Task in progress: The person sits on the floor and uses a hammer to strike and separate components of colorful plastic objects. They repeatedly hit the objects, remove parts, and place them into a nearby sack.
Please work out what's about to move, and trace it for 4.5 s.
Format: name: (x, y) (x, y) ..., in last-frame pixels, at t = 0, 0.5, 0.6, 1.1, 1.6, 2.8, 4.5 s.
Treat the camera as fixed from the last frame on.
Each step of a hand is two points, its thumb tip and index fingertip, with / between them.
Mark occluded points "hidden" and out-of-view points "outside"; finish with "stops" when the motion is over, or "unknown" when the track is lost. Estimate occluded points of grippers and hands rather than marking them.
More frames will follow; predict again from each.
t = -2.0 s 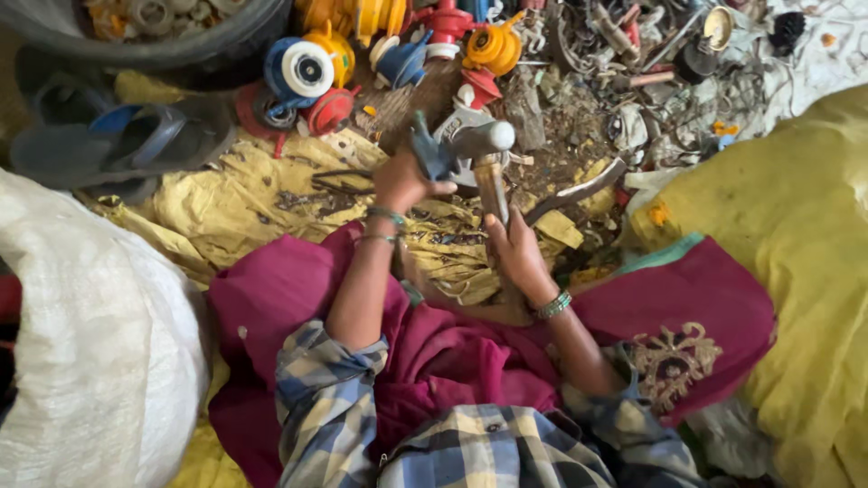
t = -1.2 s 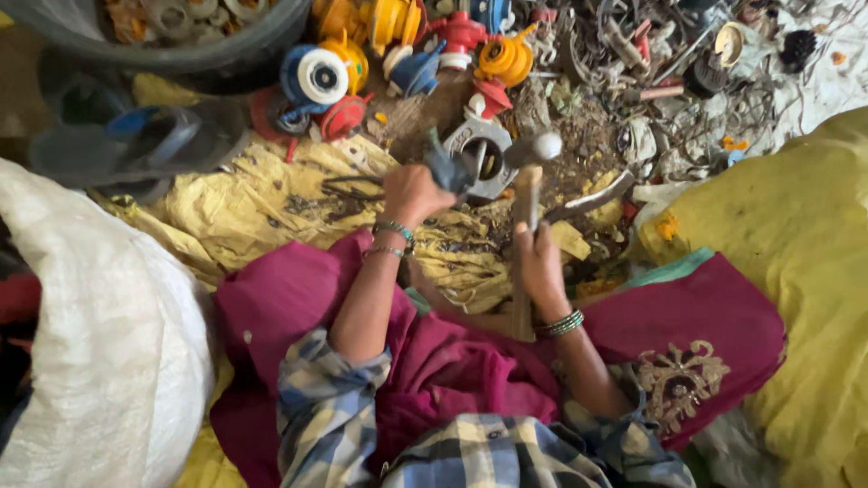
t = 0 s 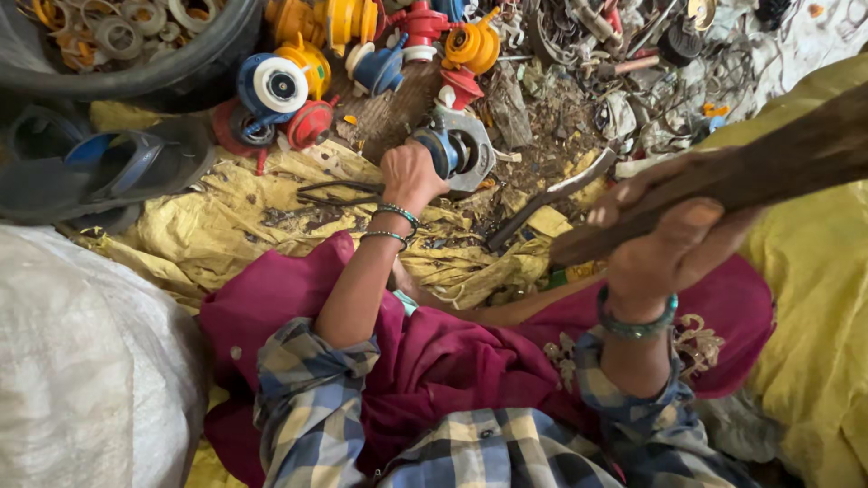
hammer with wooden handle: (759, 169) (566, 152) (690, 137) (504, 189) (476, 183) (584, 154) (735, 161)
left hand: (445, 178)/(420, 155) (451, 171)/(426, 156) (451, 174)/(424, 158) (442, 173)/(418, 154) (437, 173)/(407, 140) (421, 121)/(408, 140) (422, 124)/(405, 127)
right hand: (662, 217)/(649, 197) (564, 201)/(555, 198) (637, 204)/(623, 186) (498, 202)/(503, 197) (479, 206)/(488, 206) (572, 202)/(555, 191) (691, 210)/(663, 192)

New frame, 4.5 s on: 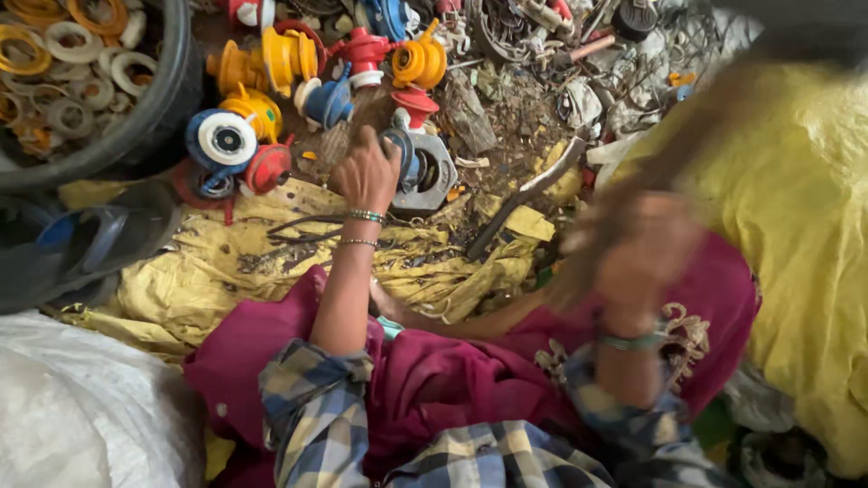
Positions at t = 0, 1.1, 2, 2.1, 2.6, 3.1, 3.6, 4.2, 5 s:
hammer with wooden handle: (692, 136) (725, 195) (490, 239) (487, 244) (469, 254) (461, 263) (466, 256) (442, 267) (442, 267)
blue gas regulator body: (404, 160) (408, 157) (464, 141) (464, 141) (464, 141) (464, 141) (466, 139) (468, 138) (468, 160)
round blue regulator cover: hidden hidden (401, 166) (387, 153) (395, 161) (81, 175) outside hidden hidden
left hand: (388, 140)/(372, 146) (393, 138)/(383, 159) (398, 149)/(381, 162) (376, 136)/(378, 135) (371, 178)/(368, 141) (61, 275)/(33, 235) (226, 92)/(252, 60) (362, 132)/(369, 141) (413, 148)/(428, 158)
right hand: (656, 191)/(627, 177) (813, 231)/(768, 201) (492, 226)/(474, 243) (488, 222)/(467, 241) (483, 216)/(477, 192) (485, 183)/(483, 169) (510, 175)/(513, 161) (483, 143)/(488, 107) (506, 157)/(505, 132)

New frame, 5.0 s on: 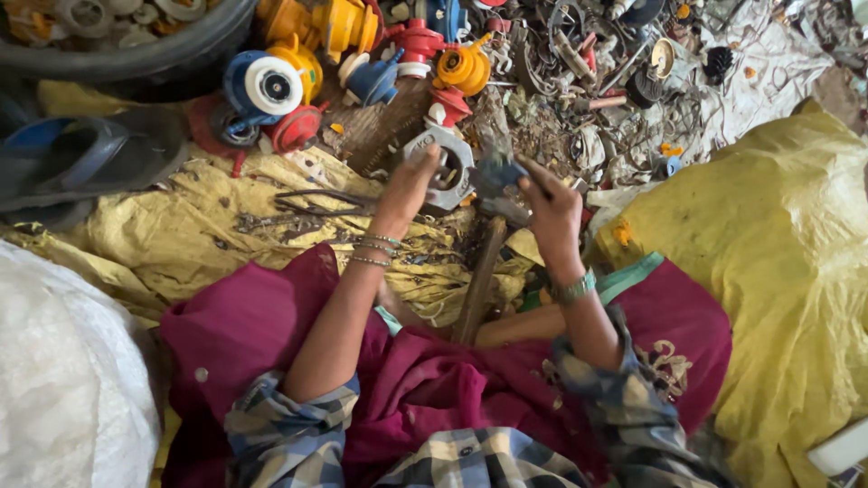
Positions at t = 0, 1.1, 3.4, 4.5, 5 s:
blue gas regulator body: (499, 174) (469, 258) (469, 228) (441, 228) (448, 237)
left hand: (436, 150)/(444, 165) (488, 228)/(476, 227) (494, 181)/(476, 200) (407, 181)/(436, 197) (427, 190)/(448, 207)
right hand: (522, 181)/(526, 158) (384, 124)/(374, 109) outside (444, 264)/(449, 241) (460, 252)/(452, 219)

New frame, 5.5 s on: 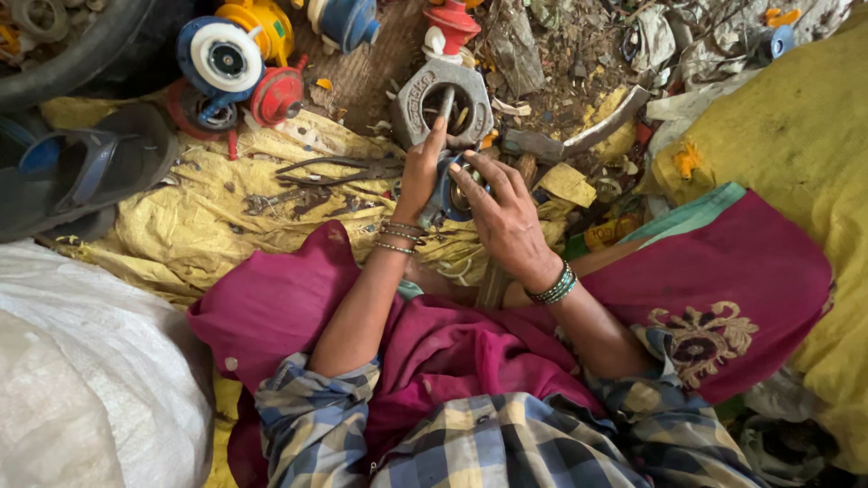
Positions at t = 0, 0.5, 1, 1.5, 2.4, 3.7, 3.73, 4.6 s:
blue gas regulator body: (457, 187) (457, 199) (457, 201) (457, 199) (449, 187) (429, 103) (433, 102) (440, 182)
round diaphragm disc with metal plate: (462, 186) (466, 201) (465, 204) (467, 202) (469, 201) hidden hidden hidden
left hand: (435, 124)/(464, 135) (448, 126)/(468, 150) (457, 132)/(468, 159) (455, 128)/(467, 161) (436, 136)/(468, 142) (390, 79)/(400, 77) (391, 78)/(402, 77) (393, 121)/(443, 139)
right hand: (481, 206)/(453, 167) (478, 188)/(473, 170) (476, 193)/(474, 173) (475, 187)/(478, 171) (493, 190)/(496, 178) outside outside (483, 187)/(472, 174)

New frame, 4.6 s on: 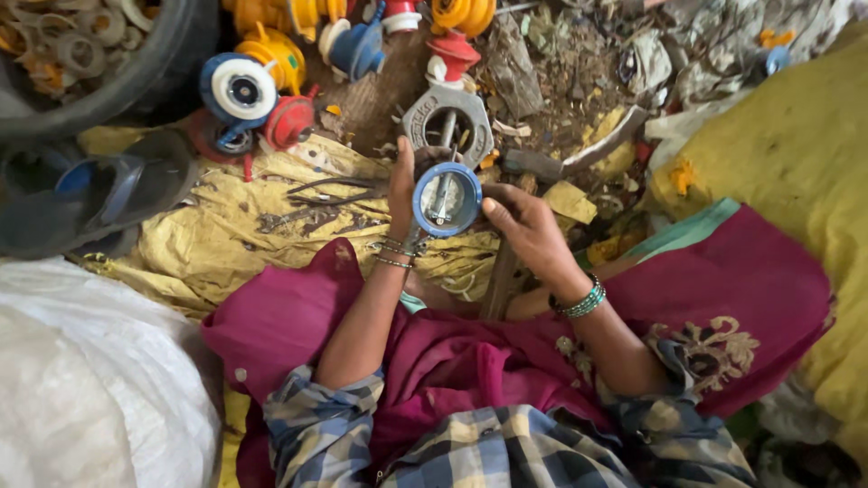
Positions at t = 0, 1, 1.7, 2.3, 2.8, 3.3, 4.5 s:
blue gas regulator body: (445, 199) (472, 206) (449, 176) (435, 174) (446, 171) (457, 157) (447, 133)
left hand: (399, 142)/(448, 158) (454, 167)/(480, 154) (419, 147)/(426, 127) (402, 147)/(406, 126) (427, 147)/(422, 127) (410, 141)/(430, 122) (460, 170)/(453, 150)
right hand: (486, 204)/(476, 192) (488, 199)/(479, 192) (489, 197)/(465, 214) (450, 230)/(453, 239) (471, 210)/(467, 233) (502, 190)/(482, 214) (467, 202)/(462, 197)

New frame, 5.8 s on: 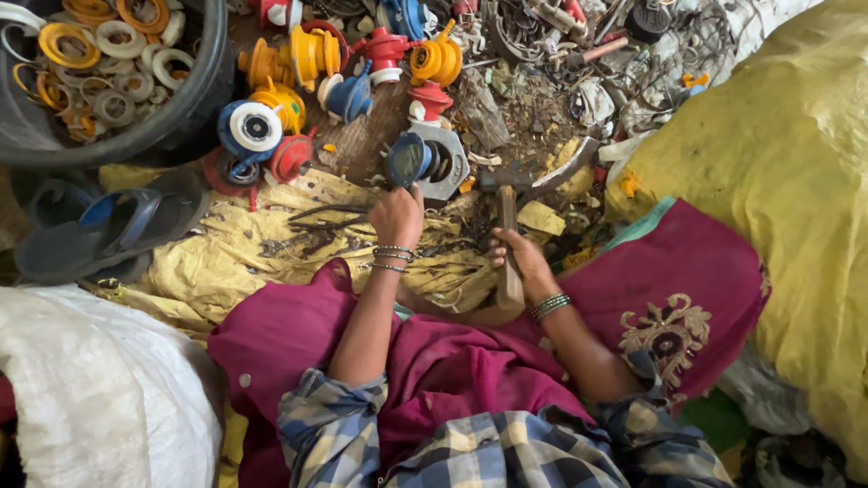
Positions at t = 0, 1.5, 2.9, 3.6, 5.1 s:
hammer with wooden handle: (507, 228) (484, 189) (477, 192) (565, 134) (685, 136)
left hand: (416, 181)/(408, 204) (416, 189)/(410, 207) (411, 195)/(403, 216) (412, 198)/(403, 217) (413, 204)/(403, 224)
right hand: (496, 226)/(488, 230) (473, 225)/(488, 216) (487, 223)/(493, 224) (512, 208)/(523, 196) (607, 193)/(606, 169)

